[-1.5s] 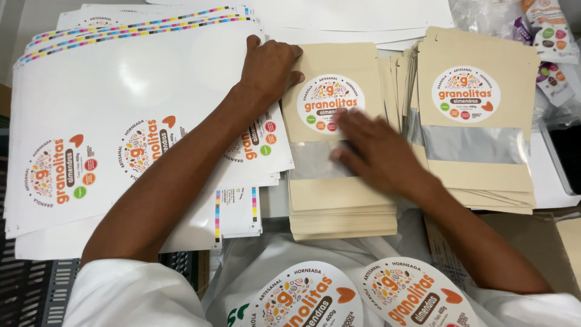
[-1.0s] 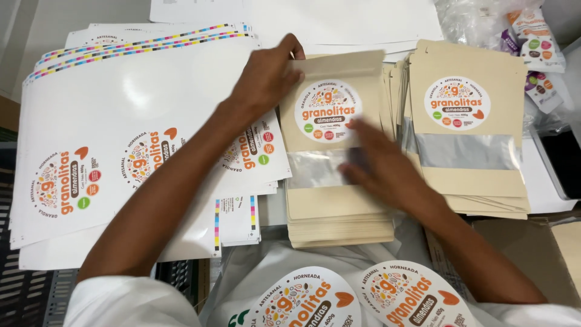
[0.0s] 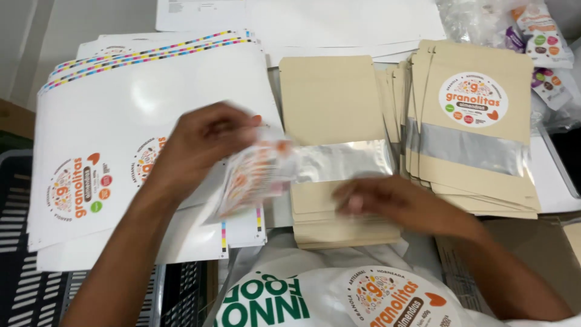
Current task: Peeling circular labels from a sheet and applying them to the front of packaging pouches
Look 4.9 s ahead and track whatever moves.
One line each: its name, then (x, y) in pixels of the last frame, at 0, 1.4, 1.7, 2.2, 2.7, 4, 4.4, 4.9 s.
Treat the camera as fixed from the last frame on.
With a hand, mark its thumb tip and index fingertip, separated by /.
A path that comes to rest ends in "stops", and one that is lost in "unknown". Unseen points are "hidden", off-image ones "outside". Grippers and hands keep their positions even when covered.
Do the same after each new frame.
kraft pouch with window: (336, 134) (336, 134) (336, 134) (332, 130) (448, 93) (458, 121) stops
round granolitas label: (254, 174) (329, 112) (329, 111) (327, 110) (447, 65) (450, 94) stops
round granolitas label: (399, 301) (399, 301) (399, 301) (399, 301) (399, 301) (328, 121) (329, 105) (327, 110)
left hand: (256, 138)/(254, 137) (299, 93)/(294, 68) (302, 87)/(295, 64) (296, 79)/(298, 54) (347, 126)/(348, 103) (348, 114)/(352, 70) (310, 110)/(294, 116) (311, 113)/(292, 100)
right hand: (351, 211)/(334, 205) (344, 122)/(355, 95) (305, 160)/(302, 123) (313, 165)/(308, 131) (496, 110)/(508, 100) (351, 124)/(359, 126) (354, 107)/(368, 116) (350, 115)/(368, 108)

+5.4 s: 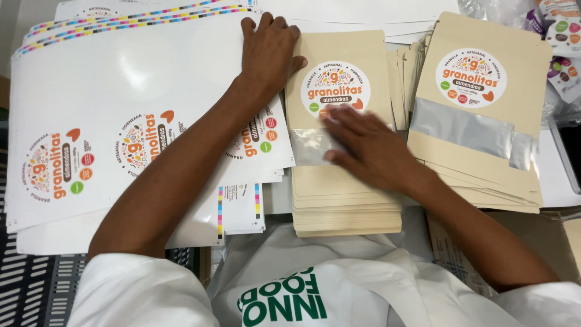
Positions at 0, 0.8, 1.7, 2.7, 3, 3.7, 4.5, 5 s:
kraft pouch with window: (341, 116) (426, 96) (486, 122) stops
round granolitas label: (335, 92) (417, 66) (477, 99) stops
white label backing sheet: (145, 120) (145, 120) (208, 112) (277, 93) (279, 98) (304, 77) (319, 54) outside
round granolitas label: (254, 134) (254, 134) (304, 115) (426, 290) stops
round granolitas label: (147, 144) (147, 144) (147, 144) (147, 144) (290, 105) (304, 179) (318, 291) (318, 291)
round granolitas label: (60, 164) (60, 164) (60, 164) (60, 164) (60, 164) (60, 164) (293, 98) (170, 1)
left hand: (306, 60)/(292, 40) (299, 51)/(291, 49) (333, 137)/(325, 131) (330, 151)/(322, 121) (326, 137)/(316, 115) (242, 200)/(238, 196) (308, 128)/(311, 121) outside
right hand: (327, 151)/(323, 111) (471, 93)/(484, 84) (342, 131)/(329, 125) (395, 114)/(378, 124) (329, 123)/(324, 122) (383, 127)/(379, 118) (327, 120)/(320, 109) outside/(365, 3)

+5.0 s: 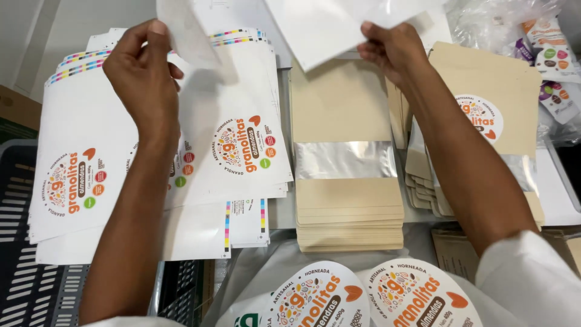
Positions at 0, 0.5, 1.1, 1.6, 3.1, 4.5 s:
kraft pouch with window: (343, 134) (343, 134) (343, 134) (343, 134) (473, 136) (474, 136)
round granolitas label: (313, 300) (313, 300) (313, 300) (313, 300) (323, 305) (347, 111)
round granolitas label: (189, 35) (331, 88) (346, 99) (339, 110) (466, 110) (466, 115)
left hand: (162, 26)/(174, 30) (300, 123)/(295, 77) (320, 107)/(304, 115) (314, 109)/(300, 101) (344, 267)/(348, 267) (313, 119)/(306, 122)
right hand: (360, 25)/(363, 36) (346, 89)/(342, 87) (363, 117)/(370, 103) (359, 125)/(377, 99) (515, 124)/(540, 109) (351, 126)/(364, 131)

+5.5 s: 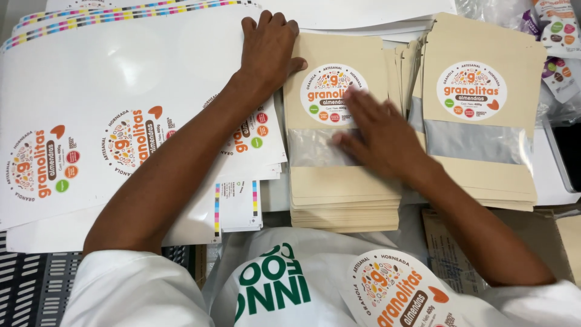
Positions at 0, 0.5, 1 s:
kraft pouch with window: (340, 118) (345, 111) (479, 117)
round granolitas label: (401, 292) (401, 292) (390, 283)
round granolitas label: (334, 94) (339, 88) (480, 93)
left hand: (306, 64)/(291, 38) (294, 24)/(291, 25) (422, 268)/(415, 271)
right hand: (332, 138)/(340, 97) (367, 132)/(396, 93) (511, 143)/(514, 128)

